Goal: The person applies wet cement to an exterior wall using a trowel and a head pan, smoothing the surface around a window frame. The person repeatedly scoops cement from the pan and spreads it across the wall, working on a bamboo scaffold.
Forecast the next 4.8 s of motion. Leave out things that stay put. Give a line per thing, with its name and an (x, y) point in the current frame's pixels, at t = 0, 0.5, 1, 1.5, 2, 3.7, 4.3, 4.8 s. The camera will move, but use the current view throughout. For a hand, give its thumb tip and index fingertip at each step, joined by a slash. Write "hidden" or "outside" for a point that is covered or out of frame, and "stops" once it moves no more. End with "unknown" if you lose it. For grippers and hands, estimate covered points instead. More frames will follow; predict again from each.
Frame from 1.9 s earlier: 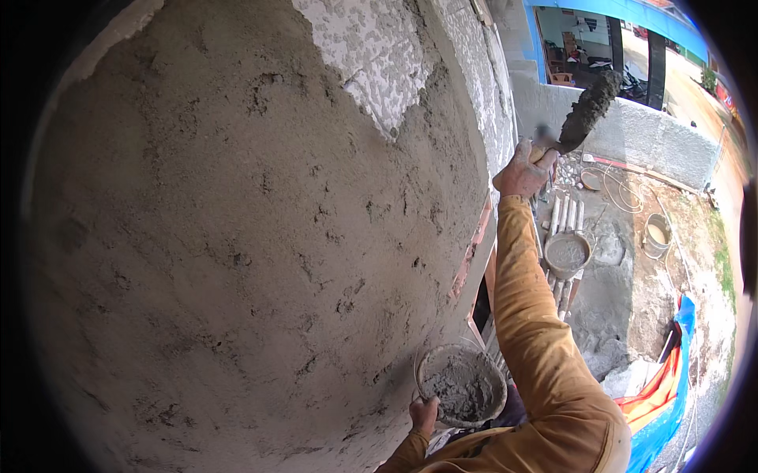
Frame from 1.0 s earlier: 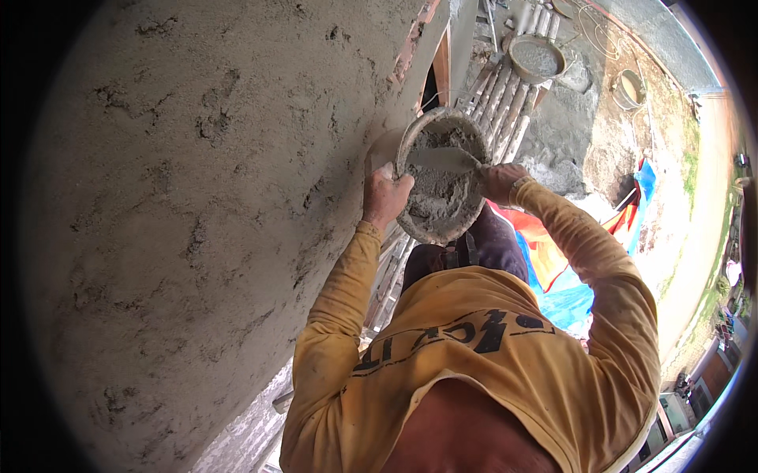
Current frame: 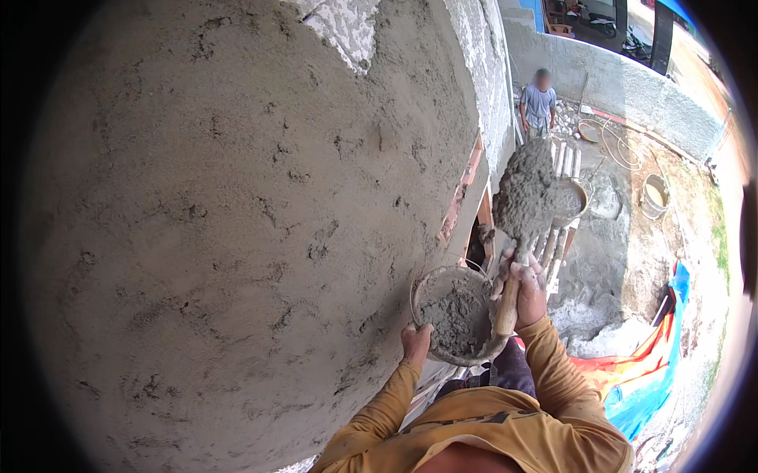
steel trowel with wooden handle: (522, 219) (385, 176) (464, 311) (465, 337) (469, 297) (496, 285) (470, 322) (514, 245)
round cement-coated bucket: (459, 315) (450, 333) (460, 321) (466, 314) (450, 300) (488, 291) (485, 294) (464, 288)
left hand: (428, 327)/(427, 327) (419, 349)/(417, 347) (426, 326)/(426, 325) (440, 314)/(440, 313) (420, 314)/(418, 311) (458, 290)/(458, 290) (455, 296)/(455, 294) (437, 299)/(432, 294)
right hand: (514, 265)/(507, 255) (401, 222)/(411, 206) (486, 336)/(491, 329) (484, 353)/(484, 352) (488, 337)/(485, 338) (508, 317)/(513, 315) (476, 350)/(479, 348) (515, 288)/(505, 282)

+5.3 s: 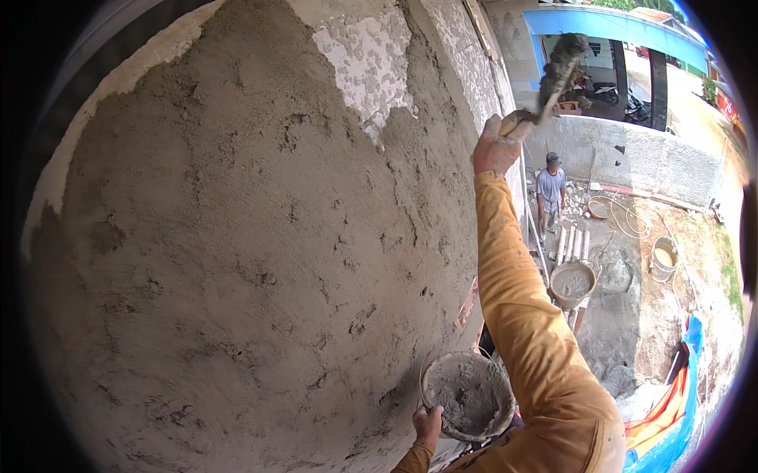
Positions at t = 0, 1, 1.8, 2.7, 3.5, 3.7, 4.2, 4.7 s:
steel trowel with wooden handle: (550, 97) (491, 361) (471, 389) (430, 93) (474, 399) (490, 361) (489, 386) (473, 391)
round cement-coated bucket: (467, 396) (483, 370) (480, 362) (458, 389) (472, 371) (489, 370) (487, 369) (501, 363)
left hand: (435, 408)/(432, 406) (455, 371)/(454, 373) (450, 373)/(449, 373) (439, 401)/(439, 401) (440, 371)/(435, 376) (458, 371)/(455, 375) (462, 370)/(460, 373) (471, 371)/(470, 371)
right hand: (485, 125)/(506, 124) (503, 394)/(508, 391) (483, 420)/(484, 418) (411, 160)/(427, 148) (504, 412)/(504, 406) (510, 390)/(514, 388) (510, 406)/(514, 406) (482, 415)/(486, 416)

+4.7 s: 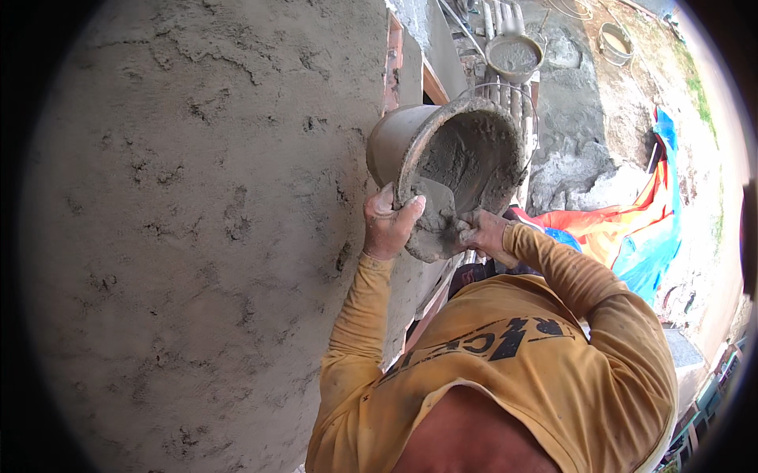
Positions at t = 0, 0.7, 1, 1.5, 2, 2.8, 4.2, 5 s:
steel trowel with wooden handle: (438, 210) outside hidden (347, 46) (448, 175) (474, 158) outside (208, 69)
round cement-coated bucket: (456, 175) (428, 185) (431, 185) (428, 171) (427, 145) (448, 153) (418, 208) (413, 246)
left hand: (418, 198)/(418, 196) (396, 209)/(396, 206) (403, 215)/(401, 214) (401, 199)/(398, 192) (387, 170)/(390, 172) (413, 160)/(414, 164) (392, 226)/(393, 222) (400, 247)/(399, 243)
right hand: (460, 238)/(465, 238) outside unknown

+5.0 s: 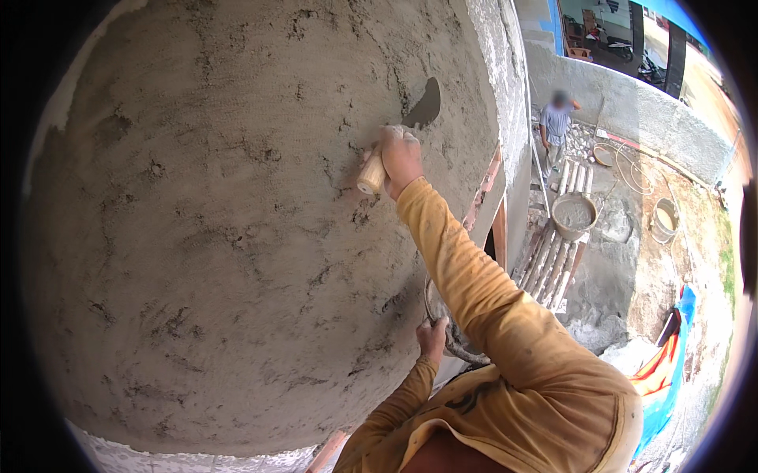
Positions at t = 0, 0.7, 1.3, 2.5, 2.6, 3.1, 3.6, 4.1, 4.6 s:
steel trowel with wooden handle: (419, 114) (528, 132) (488, 250) (514, 266) (554, 214) (474, 143) (572, 209) (611, 242) (655, 259)
round cement-coated bucket: (452, 322) (452, 327) (471, 316) (491, 281) (490, 286) (476, 304) (511, 305) (584, 301) (613, 265)
left hand: (443, 317)/(442, 316) (433, 327)/(431, 327) (450, 314)/(445, 313) (462, 282)/(461, 279) (462, 286)/(459, 283) (451, 305)/(450, 305) (490, 289)/(483, 286) (396, 212)/(386, 197) (403, 169)/(379, 152)
right hand: (381, 134)/(383, 132) (480, 155)/(486, 142) (496, 306)/(502, 295) (533, 307)/(520, 305) (557, 267)/(547, 255) (471, 187)/(481, 176) (561, 260)/(562, 259) (600, 278)/(603, 280) (644, 281)/(646, 285)

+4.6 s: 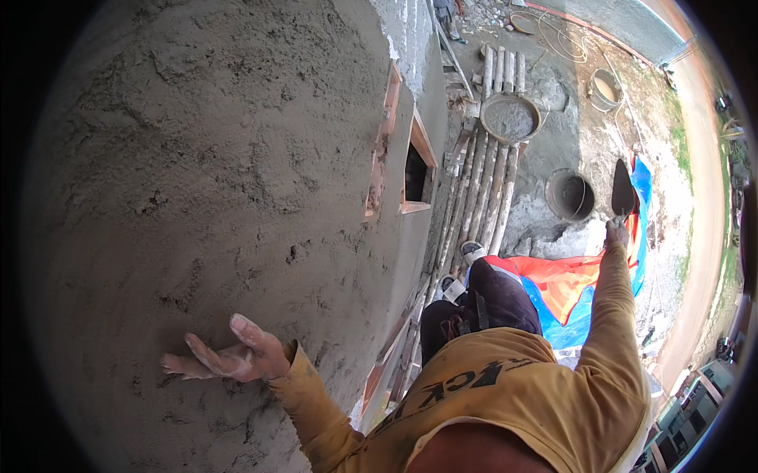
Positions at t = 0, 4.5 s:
steel trowel with wooden handle: (623, 195) (506, 206)
left hand: (232, 321)/(186, 327) (213, 295)/(162, 320)
right hand: (609, 221)/(611, 223) (499, 243)/(497, 239)

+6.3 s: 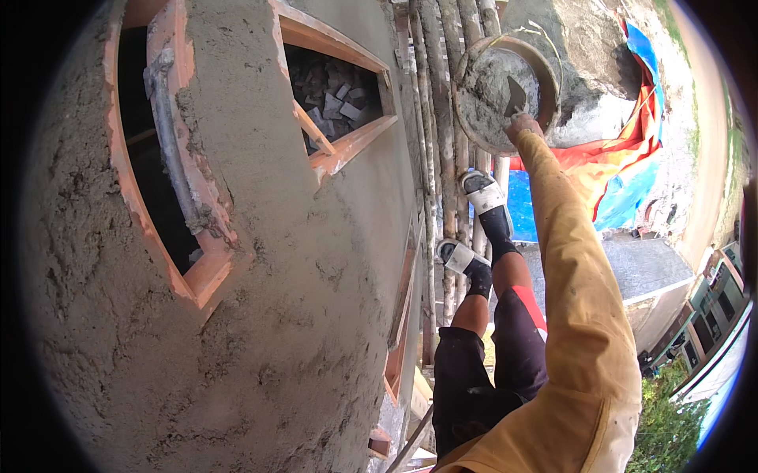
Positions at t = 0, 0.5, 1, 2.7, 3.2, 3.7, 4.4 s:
steel trowel with wooden handle: (515, 102) (488, 107) (545, 186) (515, 129) (483, 116) (509, 194) hidden
right hand: (501, 132)/(507, 127) (482, 137)/(482, 138) (516, 310)/(498, 275) (521, 162)/(524, 157) (486, 153)/(486, 156) (497, 307)/(485, 273) unknown

